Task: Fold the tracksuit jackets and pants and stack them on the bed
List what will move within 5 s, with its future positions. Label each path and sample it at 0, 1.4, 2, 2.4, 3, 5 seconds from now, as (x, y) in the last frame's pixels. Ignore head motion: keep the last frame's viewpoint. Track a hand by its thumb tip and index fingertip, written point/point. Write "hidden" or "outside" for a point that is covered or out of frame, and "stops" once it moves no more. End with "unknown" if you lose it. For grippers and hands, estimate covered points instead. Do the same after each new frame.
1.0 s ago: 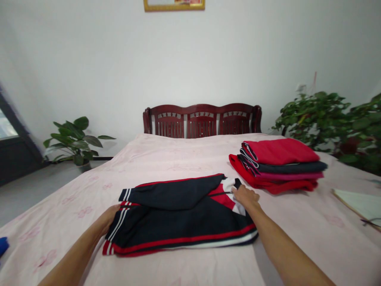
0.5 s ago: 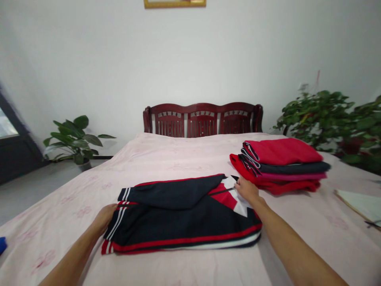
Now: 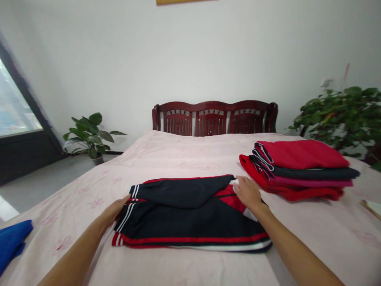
red and navy tracksuit jacket: (190, 214) (214, 212) (217, 209) (218, 213) (218, 214) (220, 217)
left hand: (136, 195)/(134, 204) (194, 201)/(195, 195) (188, 226)/(200, 206) (222, 248)/(222, 220) (221, 265)/(225, 241) (225, 245)/(233, 229)
right hand: (235, 184)/(235, 178) (193, 190)/(189, 195) (201, 188)/(201, 173) (220, 192)/(217, 185) (201, 190)/(202, 182) unknown

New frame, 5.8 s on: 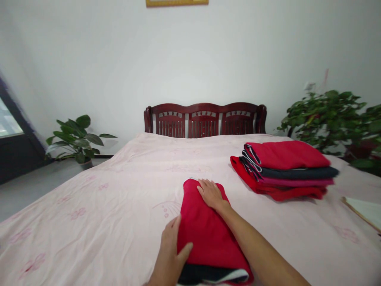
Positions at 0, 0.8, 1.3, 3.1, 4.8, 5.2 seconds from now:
red and navy tracksuit jacket: (210, 230) (189, 210) (180, 216) (178, 227) hidden hidden
left hand: (189, 243)/(183, 218) (192, 204)/(202, 184) (185, 258)/(192, 227) unknown

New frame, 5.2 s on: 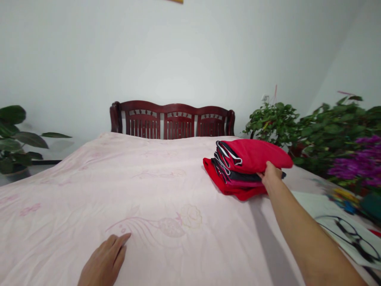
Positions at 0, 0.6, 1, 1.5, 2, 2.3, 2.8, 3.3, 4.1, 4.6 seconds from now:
left hand: (123, 246)/(129, 235) (122, 247)/(129, 239) (95, 246)/(102, 234) (95, 246)/(102, 234) (96, 246)/(102, 234) (96, 246)/(102, 234) (97, 244)/(103, 233) stops

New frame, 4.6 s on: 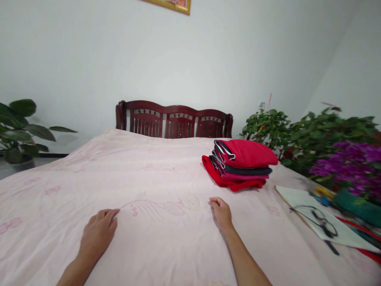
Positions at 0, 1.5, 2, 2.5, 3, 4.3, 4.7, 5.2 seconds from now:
red and navy tracksuit jacket: (247, 152) (204, 158) (159, 224) (159, 223) (132, 229) (140, 225) (144, 223) (36, 204)
left hand: (114, 217)/(117, 210) (111, 213)/(113, 206) (116, 210)/(121, 203) (141, 216)/(147, 199) (27, 227)/(30, 216) unknown
right hand: (213, 202)/(210, 199) (194, 154)/(192, 149) (176, 206)/(173, 208) (163, 212)/(157, 210) (179, 202)/(176, 201) (209, 194)/(206, 195) stops

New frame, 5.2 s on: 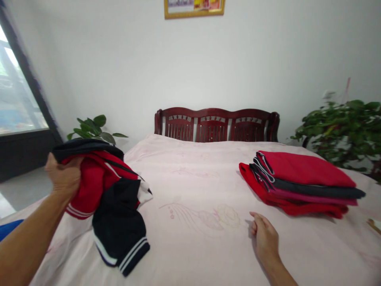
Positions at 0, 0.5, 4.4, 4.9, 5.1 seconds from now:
red and navy tracksuit jacket: (107, 195) (97, 209) (109, 233) stops
red and navy tracksuit jacket: (302, 169) (302, 169) hidden (110, 191) (106, 198)
left hand: (88, 151)/(74, 147) (100, 195)/(95, 188) unknown
right hand: (254, 213)/(251, 213) (250, 213)/(246, 213) (265, 220)/(264, 216) (260, 220)/(259, 216) (257, 220)/(256, 216)

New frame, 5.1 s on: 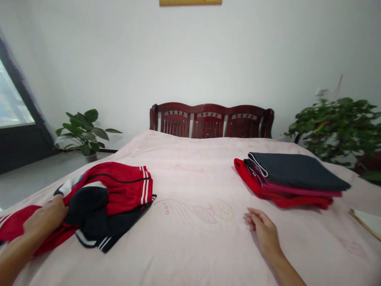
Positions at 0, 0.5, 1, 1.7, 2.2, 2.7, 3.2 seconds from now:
dark navy tracksuit pants: (296, 171) (296, 171) (295, 169) (249, 212) (232, 208) (202, 203) (184, 225)
left hand: (72, 197)/(63, 205) (153, 219)/(157, 206) (161, 221)/(165, 211) (159, 221)/(164, 212) (159, 221)/(165, 211) (151, 209)/(157, 200) (149, 212)/(149, 203)
right hand: (250, 214)/(249, 210) (272, 194)/(269, 187) (286, 179)/(280, 173) (240, 181)/(237, 179) unknown

